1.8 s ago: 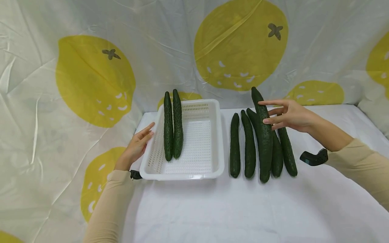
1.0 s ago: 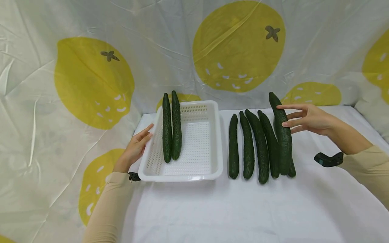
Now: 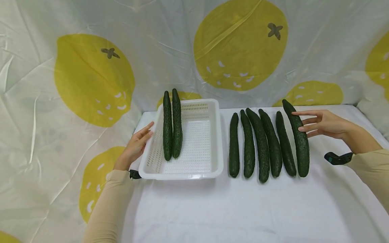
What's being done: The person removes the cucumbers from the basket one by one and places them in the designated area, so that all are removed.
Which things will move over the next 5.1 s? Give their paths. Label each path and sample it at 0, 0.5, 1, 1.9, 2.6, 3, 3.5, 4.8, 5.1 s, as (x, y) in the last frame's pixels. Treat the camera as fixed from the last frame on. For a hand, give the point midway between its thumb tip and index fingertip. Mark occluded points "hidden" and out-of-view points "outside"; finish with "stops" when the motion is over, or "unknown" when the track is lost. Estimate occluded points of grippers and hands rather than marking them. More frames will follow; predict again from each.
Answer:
right hand: (294, 121) (295, 124) (295, 126) (294, 128) (293, 129) (293, 129) (294, 129) stops

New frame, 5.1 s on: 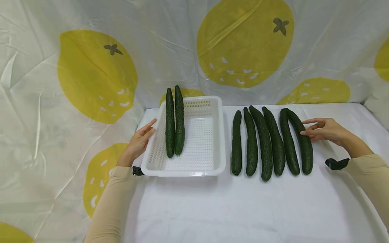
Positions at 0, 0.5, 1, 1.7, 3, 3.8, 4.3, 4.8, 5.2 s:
curved dark green cucumber: (305, 138) (292, 131) stops
right hand: (300, 128) (301, 121) (284, 109) (245, 96) (189, 97) (178, 108) (176, 112) stops

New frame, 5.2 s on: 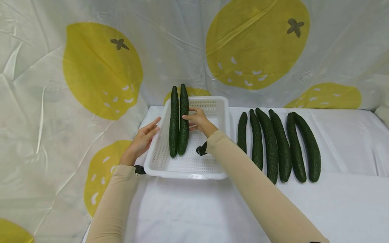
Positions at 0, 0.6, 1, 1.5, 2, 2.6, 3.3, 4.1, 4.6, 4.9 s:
thick bumpy dark green cucumber: (184, 120) (184, 119) (184, 120) (182, 119) (188, 114) (200, 112) (223, 118) (256, 119) (272, 122) (280, 125)
right hand: (181, 112) (181, 111) (180, 112) (178, 110) (185, 103) (199, 100) (222, 105) (257, 103) (273, 107) (282, 111)

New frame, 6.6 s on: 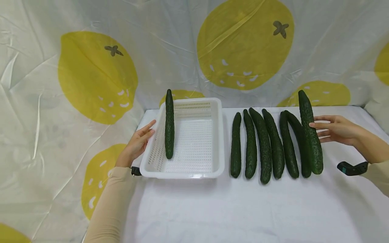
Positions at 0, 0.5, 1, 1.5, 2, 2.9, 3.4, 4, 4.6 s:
thick bumpy dark green cucumber: (310, 132) (322, 135) (325, 138) (326, 139) (324, 141) (304, 130) stops
right hand: (308, 122) (319, 125) (320, 127) (319, 129) (316, 131) (320, 125) (310, 112) (276, 104) (241, 98)

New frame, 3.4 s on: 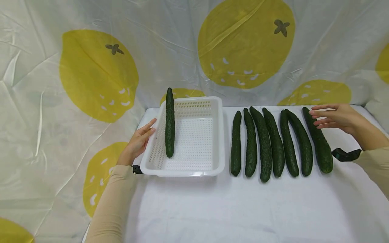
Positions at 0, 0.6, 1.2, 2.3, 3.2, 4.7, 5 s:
right hand: (310, 111) (276, 102) (241, 97) (190, 104) (172, 113) (166, 118) (167, 117)

